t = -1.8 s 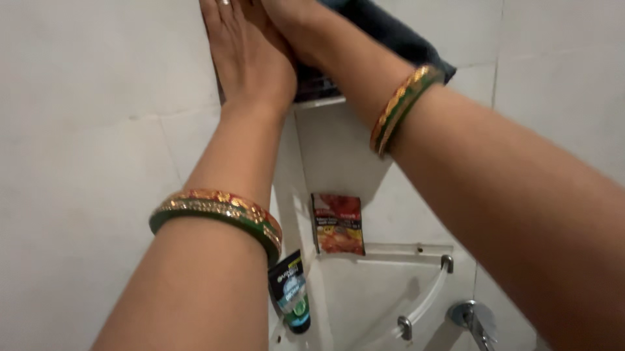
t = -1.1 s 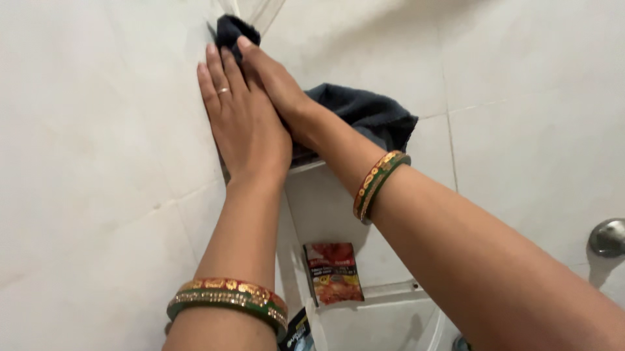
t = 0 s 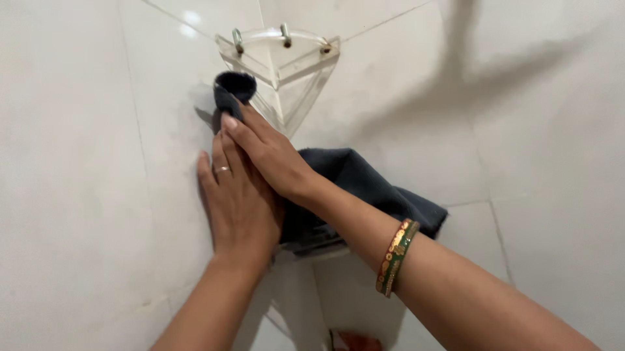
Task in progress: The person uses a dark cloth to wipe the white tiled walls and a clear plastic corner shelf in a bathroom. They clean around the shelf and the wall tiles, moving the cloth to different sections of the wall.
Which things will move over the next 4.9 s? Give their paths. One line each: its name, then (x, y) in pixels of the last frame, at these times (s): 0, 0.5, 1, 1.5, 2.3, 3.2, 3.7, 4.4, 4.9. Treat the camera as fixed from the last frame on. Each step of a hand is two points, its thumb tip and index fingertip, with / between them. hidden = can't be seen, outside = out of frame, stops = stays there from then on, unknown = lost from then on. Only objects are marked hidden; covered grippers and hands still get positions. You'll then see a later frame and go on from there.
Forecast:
dark blue cloth: (337, 175) (287, 219) (311, 247) (337, 250) (316, 244) (291, 243) (335, 227) (339, 236) (298, 229)
left hand: (270, 178)/(241, 126) (252, 153)/(234, 105) (283, 191)/(275, 152) (299, 227)/(289, 199) (333, 192)/(304, 146) (295, 208)/(269, 161) (329, 221)/(331, 186) (387, 230)/(351, 137) (331, 207)/(294, 136)
right hand: (232, 120)/(228, 96) (214, 110)/(214, 85) (248, 167)/(263, 135) (270, 211)/(288, 183) (304, 161)/(296, 132) (268, 176)/(273, 158) (346, 176)/(356, 173) (356, 128)/(357, 92) (292, 133)/(293, 99)

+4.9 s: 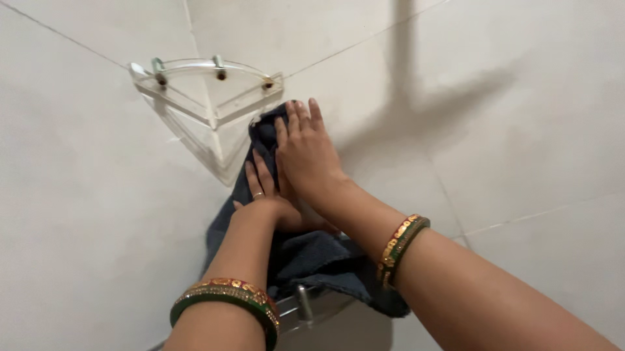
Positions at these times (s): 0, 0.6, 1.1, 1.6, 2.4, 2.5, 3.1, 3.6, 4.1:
dark blue cloth: (298, 252) (281, 264) (292, 261) (304, 249) (412, 277) (407, 293) (391, 281) (358, 281) (347, 285)
left hand: (332, 222)/(281, 153) (302, 225)/(268, 170) (279, 250)/(260, 215) (274, 243)/(298, 234) (357, 216)/(336, 168) (366, 230)/(345, 177) (349, 207)/(300, 168) (306, 258)/(282, 220) (306, 244)/(289, 225)
right hand: (282, 148)/(281, 113) (236, 187)/(222, 171) (275, 213)/(252, 208) (325, 227)/(320, 220) (322, 164)/(320, 147) (318, 175)/(313, 140) (287, 171)/(285, 144) (255, 218)/(248, 201) (269, 222)/(261, 212)

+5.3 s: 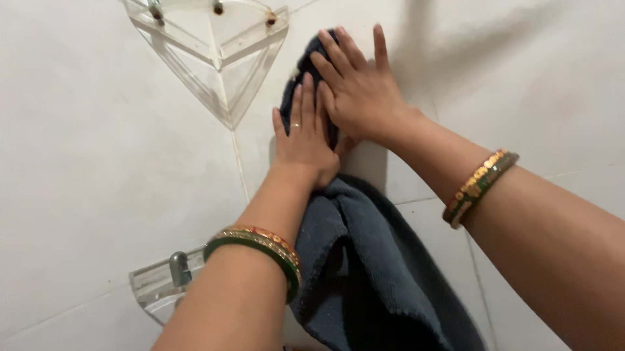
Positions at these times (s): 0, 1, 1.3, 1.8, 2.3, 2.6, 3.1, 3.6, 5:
dark blue cloth: (356, 239) (333, 223) (336, 231) (286, 202) (329, 254) (348, 290) (311, 309) (311, 319) (321, 248)
left hand: (353, 132)/(320, 82) (282, 153)/(263, 108) (292, 190)/(269, 151) (222, 147)/(217, 103) (230, 133)/(218, 95) (263, 171)/(254, 117) (278, 187)/(268, 142) (271, 208)/(263, 166) (258, 116)/(239, 60)
right hand: (324, 87)/(321, 53) (248, 115)/(247, 91) (263, 157)/(258, 134) (213, 111)/(213, 95) unknown

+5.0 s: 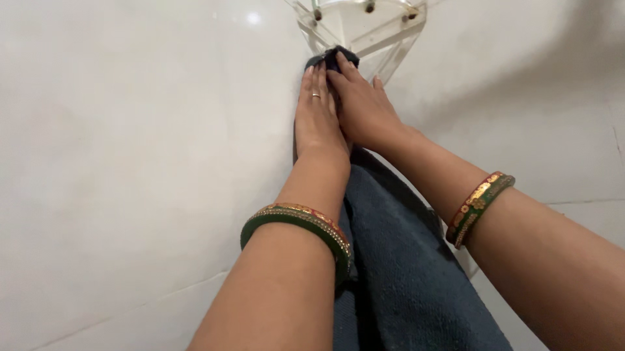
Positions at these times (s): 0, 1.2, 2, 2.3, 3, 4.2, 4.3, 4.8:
dark blue cloth: (391, 249) (388, 286) (362, 199) (412, 219) (437, 254) (395, 255) (395, 249) (398, 242)
left hand: (346, 128)/(335, 81) (373, 195)/(362, 178) (473, 147)/(455, 103) (454, 133)/(422, 86) (430, 128)/(399, 90) (417, 174)/(417, 152) (424, 176)/(424, 147) (408, 161)/(393, 127)
right hand: (334, 105)/(331, 69) (366, 186)/(356, 170) (462, 116)/(452, 70) (431, 106)/(417, 57) (371, 106)/(359, 76) (428, 157)/(435, 150) (430, 151)/(438, 136) (396, 135)/(387, 113)

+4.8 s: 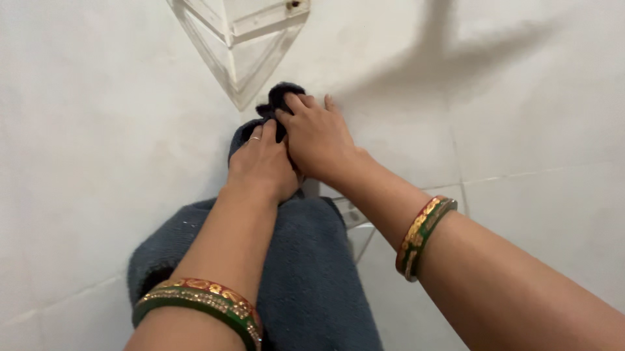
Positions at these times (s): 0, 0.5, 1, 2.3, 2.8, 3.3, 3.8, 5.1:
dark blue cloth: (293, 249) (307, 247) (301, 250) (302, 244) (311, 255) (300, 248) (294, 257) (303, 271)
left hand: (303, 165)/(289, 127) (301, 157)/(276, 119) (297, 178)/(279, 166) (311, 174)/(297, 128) (316, 169)/(290, 135) (318, 187)/(303, 167) (316, 178)/(309, 155) (289, 187)/(275, 166)
right hand: (291, 137)/(282, 112) (274, 128)/(261, 101) (283, 170)/(264, 144) (294, 143)/(283, 106) (296, 154)/(270, 119) (290, 172)/(277, 157) (320, 144)/(322, 140) (283, 162)/(256, 122)

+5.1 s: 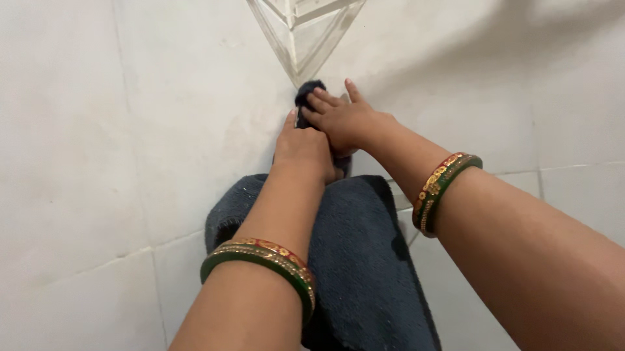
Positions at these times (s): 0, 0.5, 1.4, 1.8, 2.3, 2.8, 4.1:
dark blue cloth: (342, 249) (339, 234) (335, 213) (351, 213) (366, 223) (364, 222) (320, 169)
left hand: (332, 171)/(319, 150) (346, 176)/(334, 170) (367, 152)/(375, 110) (336, 116)/(318, 71) (330, 118)/(300, 79) (328, 117)/(306, 75) (284, 39)/outside
right hand: (327, 146)/(303, 109) (333, 165)/(325, 148) (385, 111)/(400, 30) (345, 83)/(347, 8) (311, 96)/(304, 45) (310, 93)/(307, 44) outside

